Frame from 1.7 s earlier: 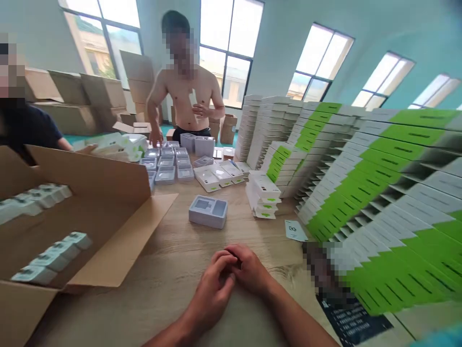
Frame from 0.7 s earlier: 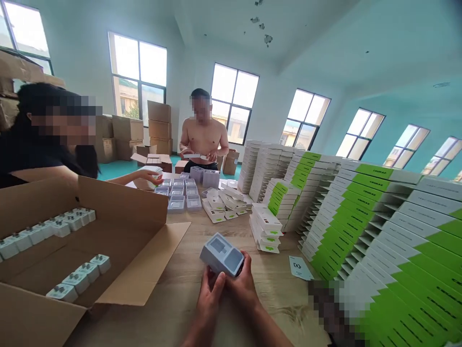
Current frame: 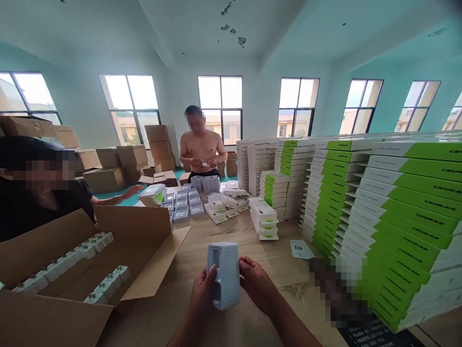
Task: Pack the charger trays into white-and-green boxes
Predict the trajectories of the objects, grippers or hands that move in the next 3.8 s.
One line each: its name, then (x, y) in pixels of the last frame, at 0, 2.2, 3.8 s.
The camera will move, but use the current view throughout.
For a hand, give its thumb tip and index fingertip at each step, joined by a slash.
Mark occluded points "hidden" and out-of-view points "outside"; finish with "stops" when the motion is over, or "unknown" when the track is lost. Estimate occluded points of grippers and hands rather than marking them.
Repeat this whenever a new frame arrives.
stack of plastic trays: (224, 275) outside outside
plastic charger tray: hidden (175, 289) (178, 264)
plastic charger tray: hidden (206, 264) (190, 270)
left hand: (217, 265)/(221, 269) outside outside
right hand: (239, 262)/(235, 265) (204, 246)/(207, 242) (175, 285)/(175, 293)

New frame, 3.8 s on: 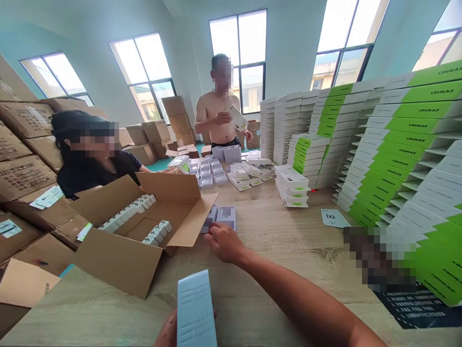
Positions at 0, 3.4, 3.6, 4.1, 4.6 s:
stack of plastic trays: (196, 310) (212, 304) (212, 312) (133, 327) outside
plastic charger tray: hidden hidden hidden (185, 279) (178, 263)
left hand: (195, 295)/(200, 293) (204, 284)/(210, 287) (202, 285)/(209, 283) (143, 319)/(127, 298) (159, 345)/(144, 301)
right hand: (208, 236)/(208, 242) (268, 220)/(266, 221) (222, 296)/(218, 304) (189, 258)/(194, 272) (206, 254)/(208, 255)

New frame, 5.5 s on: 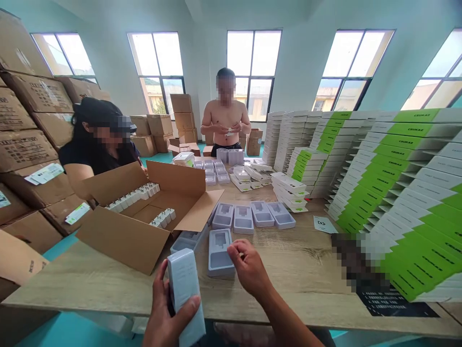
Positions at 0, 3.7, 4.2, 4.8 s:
stack of plastic trays: (186, 295) (314, 228) stops
left hand: (196, 286)/(167, 260) (217, 274)/(212, 251) (175, 213)/(172, 208) (200, 212)/(197, 201)

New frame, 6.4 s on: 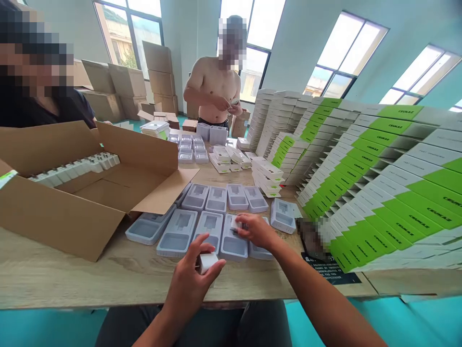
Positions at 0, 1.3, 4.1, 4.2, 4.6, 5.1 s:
white USB charger: (209, 261) (209, 219) stops
white USB charger: hidden (162, 269) hidden hidden (181, 220) (181, 220)
white USB charger: hidden hidden (186, 191) (215, 204) (239, 208) (216, 240)
white USB charger: hidden hidden (182, 196) (214, 213) (242, 217) (222, 258)
white USB charger: hidden hidden (179, 204) (211, 221) (243, 226) (227, 267)
white USB charger: hidden hidden (178, 217) (206, 232) (237, 235) (205, 261)
left hand: (220, 258)/(208, 236) (163, 282)/(159, 244) (172, 214)/(187, 179) (200, 229)/(215, 196) (243, 238)/(233, 205) (207, 234)/(224, 236)
right hand: (238, 229)/(233, 226) (169, 272)/(171, 262) unknown

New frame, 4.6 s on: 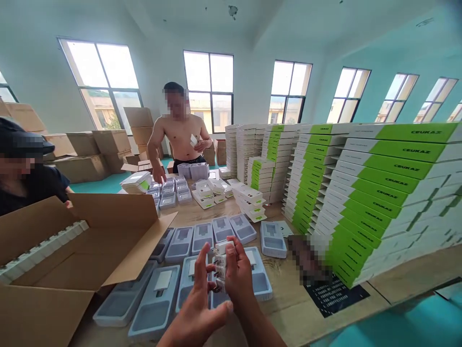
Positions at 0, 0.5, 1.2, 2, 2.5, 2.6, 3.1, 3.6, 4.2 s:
white USB charger: (221, 250) (198, 299) (162, 292) (133, 286) (133, 286) (133, 286) (133, 286) (133, 286) hidden
white USB charger: (219, 262) (202, 323) outside (134, 342) (237, 222) (236, 224) (237, 226) stops
white USB charger: (219, 274) (209, 337) outside outside (170, 335) (173, 330) (190, 309) (199, 270) (223, 230)
white USB charger: (219, 285) (189, 330) outside hidden hidden hidden (188, 328) (188, 302) (185, 296)
left hand: (224, 287)/(212, 248) (185, 295)/(208, 290) outside (135, 330)/(153, 316) unknown
right hand: (230, 245)/(223, 243) (202, 308)/(196, 292) (140, 278)/(129, 277) outside (234, 224)/(233, 220) (235, 226)/(235, 222) (222, 237)/(221, 232) (205, 268)/(203, 265) (199, 261)/(196, 254)

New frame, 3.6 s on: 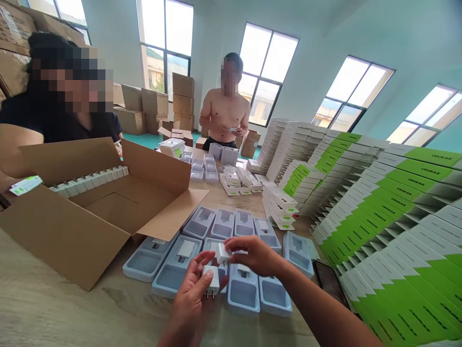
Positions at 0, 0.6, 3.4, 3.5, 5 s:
white USB charger: (222, 253) (245, 221) stops
white USB charger: (211, 280) (209, 274) (226, 216) stops
white USB chargers: hidden hidden hidden (157, 250) (187, 209)
left hand: (214, 265)/(208, 253) (203, 256)/(205, 248) unknown
right hand: (230, 254)/(228, 249) (224, 244)/(222, 235) (190, 321)/(188, 302) (177, 315)/(188, 274) (186, 212)/(189, 211)

